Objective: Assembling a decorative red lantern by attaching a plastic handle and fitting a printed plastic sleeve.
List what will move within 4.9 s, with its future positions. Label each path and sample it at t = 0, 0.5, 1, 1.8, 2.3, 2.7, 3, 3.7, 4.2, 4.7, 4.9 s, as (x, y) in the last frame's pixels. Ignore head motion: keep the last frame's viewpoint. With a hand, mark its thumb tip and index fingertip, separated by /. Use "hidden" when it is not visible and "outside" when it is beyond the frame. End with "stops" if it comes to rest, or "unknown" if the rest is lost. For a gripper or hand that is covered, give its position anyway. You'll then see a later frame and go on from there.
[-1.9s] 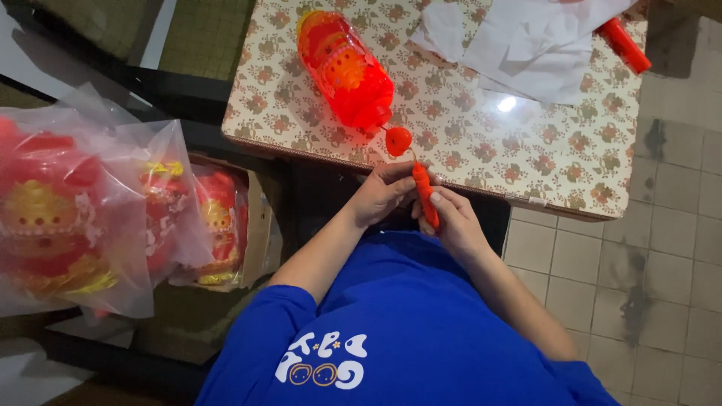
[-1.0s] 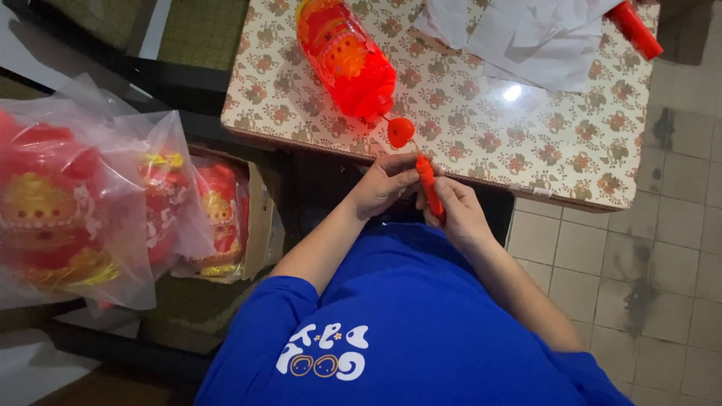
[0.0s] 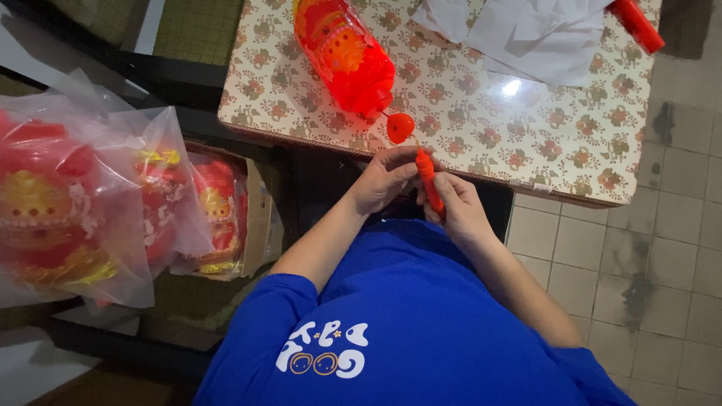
red plastic handle tube: (432, 192) (433, 187) (433, 183) (438, 175) (434, 153) (435, 147) (431, 144) (437, 142) (427, 125) (428, 120) (441, 131)
small red conical handle cap: (423, 159) (425, 155) (424, 151) (426, 146) (424, 134) (417, 127) (415, 126) (416, 121) (413, 111) stops
left hand: (419, 168)/(429, 148) (422, 164)/(430, 147) (424, 159)/(430, 142) (421, 151)/(428, 134) (420, 136)/(432, 127) (414, 129)/(426, 122) (411, 127)/(422, 119) (412, 122)/(425, 117) (412, 115)/(422, 107) (414, 113)/(416, 101) (417, 114)/(417, 101)
right hand: (439, 174)/(424, 191) (439, 168)/(423, 183) (437, 164)/(421, 177) (442, 158)/(431, 175) (439, 150)/(434, 177) (442, 146)/(434, 142) (437, 142)/(427, 162) (423, 142)/(436, 133) (427, 127)/(422, 117) (424, 123)/(423, 114) (419, 125)/(434, 118)

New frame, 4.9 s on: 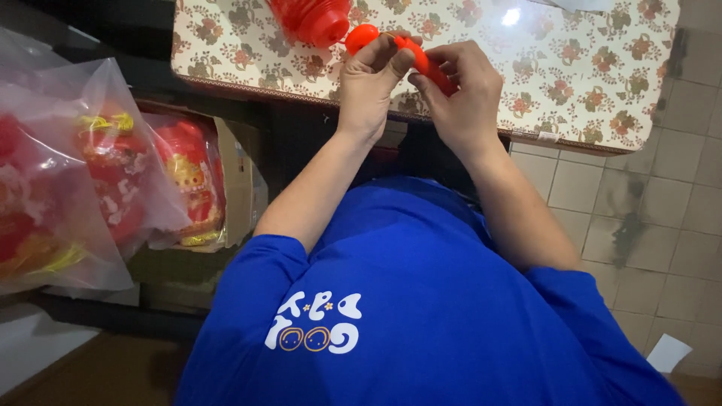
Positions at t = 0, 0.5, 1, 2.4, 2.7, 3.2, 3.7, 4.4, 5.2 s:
red plastic handle tube: (438, 77) (439, 75) (446, 70) (405, 37) (373, 25) (394, 58) (392, 58) stops
blue and white battery: hidden hidden (429, 51) (435, 56) (437, 40) outside outside outside outside
blue and white battery: hidden hidden hidden hidden (467, 56) outside outside outside outside
left hand: (409, 56)/(409, 39) (406, 51)/(406, 36) (408, 42)/(407, 38) (396, 45)/(392, 16) (353, 33)/(351, 0) (398, 60)/(394, 44) (397, 63)/(390, 39) (392, 62)/(384, 42) (389, 64)/(380, 43)
right hand: (412, 70)/(430, 60) (415, 69)/(430, 53) (423, 62)/(438, 48) (441, 57)/(444, 50) (453, 47)/(460, 39) outside outside outside outside

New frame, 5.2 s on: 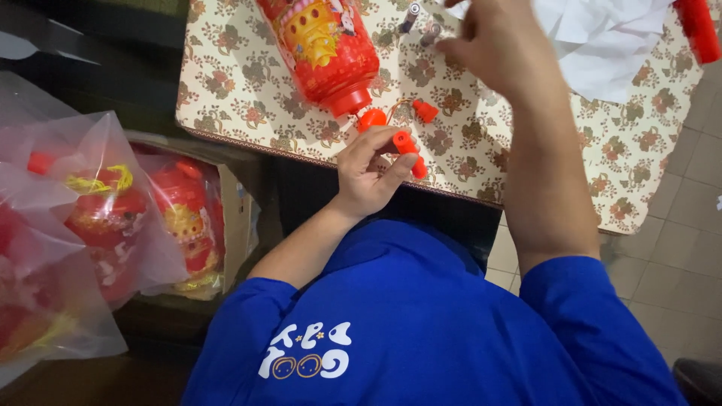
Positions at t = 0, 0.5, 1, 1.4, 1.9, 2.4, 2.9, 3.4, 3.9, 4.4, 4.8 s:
red plastic handle tube: (410, 153) (413, 160) (454, 144) (494, 138) (468, 153) (463, 157) (471, 167) stops
small red conical handle cap: (425, 111) (425, 111) (425, 111) (425, 111) (431, 134) (427, 143) (432, 151) (429, 153) stops
crumpled white wipe: hidden (510, 75) (499, 183) (504, 203) stops
left hand: (411, 159)/(403, 134) (402, 166)/(394, 150) (446, 169)/(436, 164) (412, 135)/(431, 103) (414, 136)/(436, 122) (420, 150)/(436, 140) (414, 149)/(436, 147) (426, 156)/(441, 147) (428, 159)/(440, 152) stops
right hand: (437, 50)/(454, 37) (499, 31)/(502, 11) (496, 147)/(477, 129) (493, 154)/(478, 132) (466, 157)/(470, 140) (463, 160)/(469, 146) (457, 165)/(473, 157) (459, 171)/(466, 156) (453, 179)/(466, 162) (457, 166)/(471, 163) (462, 171)/(474, 168)

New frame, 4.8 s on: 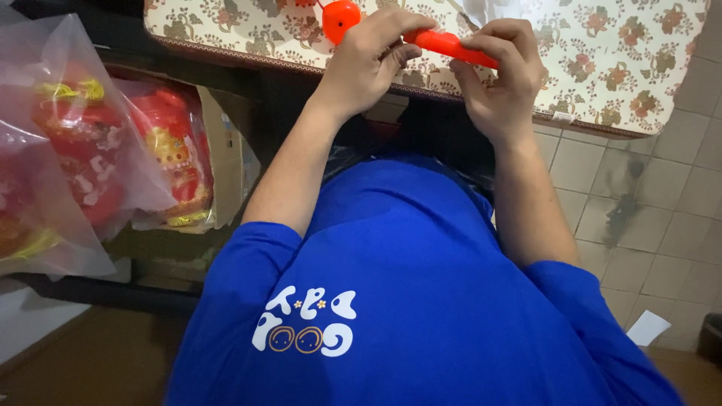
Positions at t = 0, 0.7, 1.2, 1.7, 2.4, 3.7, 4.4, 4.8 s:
red plastic handle tube: (463, 50) (462, 49) (463, 50) (460, 60) (465, 57) (463, 57) (430, 112) (410, 112)
small red conical handle cap: (416, 37) (413, 38) (413, 40) (418, 46) (417, 41) (421, 41) (395, 72) (389, 78)
left hand: (416, 45)/(432, 25) (415, 44)/(429, 26) (411, 48)/(428, 27) (407, 47)/(432, 28) (402, 46)/(430, 29) (404, 50)/(424, 25) (391, 60)/(396, 64) (383, 76)/(396, 62)
right hand: (456, 53)/(467, 42) (461, 52)/(477, 36) (458, 54)/(476, 43) (474, 62)/(466, 48) (453, 64)/(481, 36) (450, 63)/(474, 48) (420, 120)/(441, 111) (415, 125)/(415, 115)

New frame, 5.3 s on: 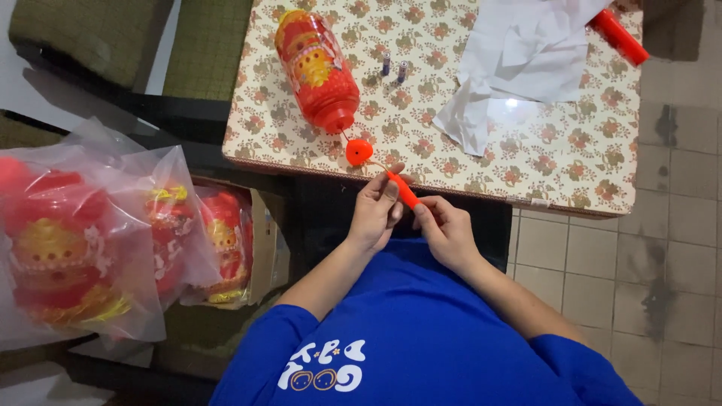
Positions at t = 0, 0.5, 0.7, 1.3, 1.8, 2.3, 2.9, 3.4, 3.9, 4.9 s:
red plastic handle tube: (412, 201) (415, 202) (420, 203) (413, 206) (414, 220) (414, 220) (420, 196) (421, 198) (425, 189) (414, 180)
small red conical handle cap: (394, 178) (396, 178) (395, 177) (394, 185) (393, 186) (393, 186) (385, 176) (384, 174) (388, 164) (386, 161)
crumpled white wipe: (465, 116) (465, 116) (465, 116) (465, 116) (465, 116) (465, 116) (465, 116) (458, 109) (437, 160) (428, 195)
right hand: (417, 207)/(412, 205) (416, 206)/(417, 198) (414, 208)/(419, 201) (416, 212)/(412, 213) (413, 211)/(406, 223) (412, 209)/(403, 221) (448, 152)/(451, 156) (472, 99)/(468, 103) (465, 161)/(440, 162) (422, 187)/(415, 185)

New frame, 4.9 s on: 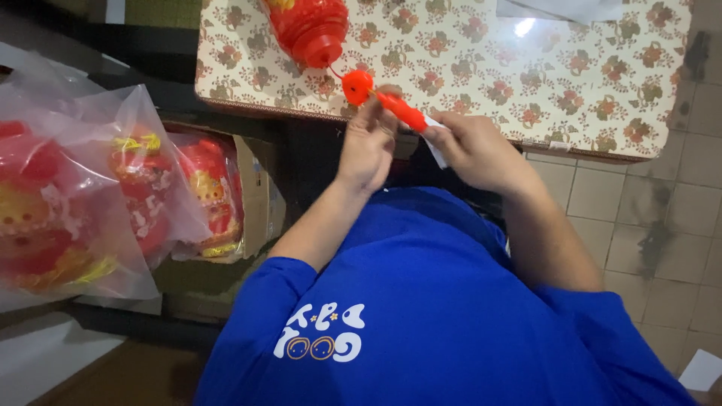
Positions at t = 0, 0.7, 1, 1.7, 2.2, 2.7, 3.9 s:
red plastic handle tube: (420, 123) (425, 141) (410, 134) (407, 134) (409, 159) (403, 166) (423, 170)
small red conical handle cap: (387, 100) (395, 114) (380, 103) (383, 102) (411, 111) hidden hidden
crumpled white wipe: (435, 141) (423, 152) (422, 155) (421, 161) (413, 103) (414, 108) (418, 99)
left hand: (391, 113)/(396, 91) (395, 122)/(406, 108) (383, 116)/(392, 99) (391, 118)/(405, 109) (399, 129)/(418, 138) (400, 127)/(400, 135) (427, 177)/(429, 170)
right hand: (430, 131)/(421, 130) (409, 114)/(418, 151) (410, 132)/(402, 145) (417, 147)/(416, 167) (436, 103)/(422, 71) (414, 119)/(406, 135) (419, 84)/(424, 122)

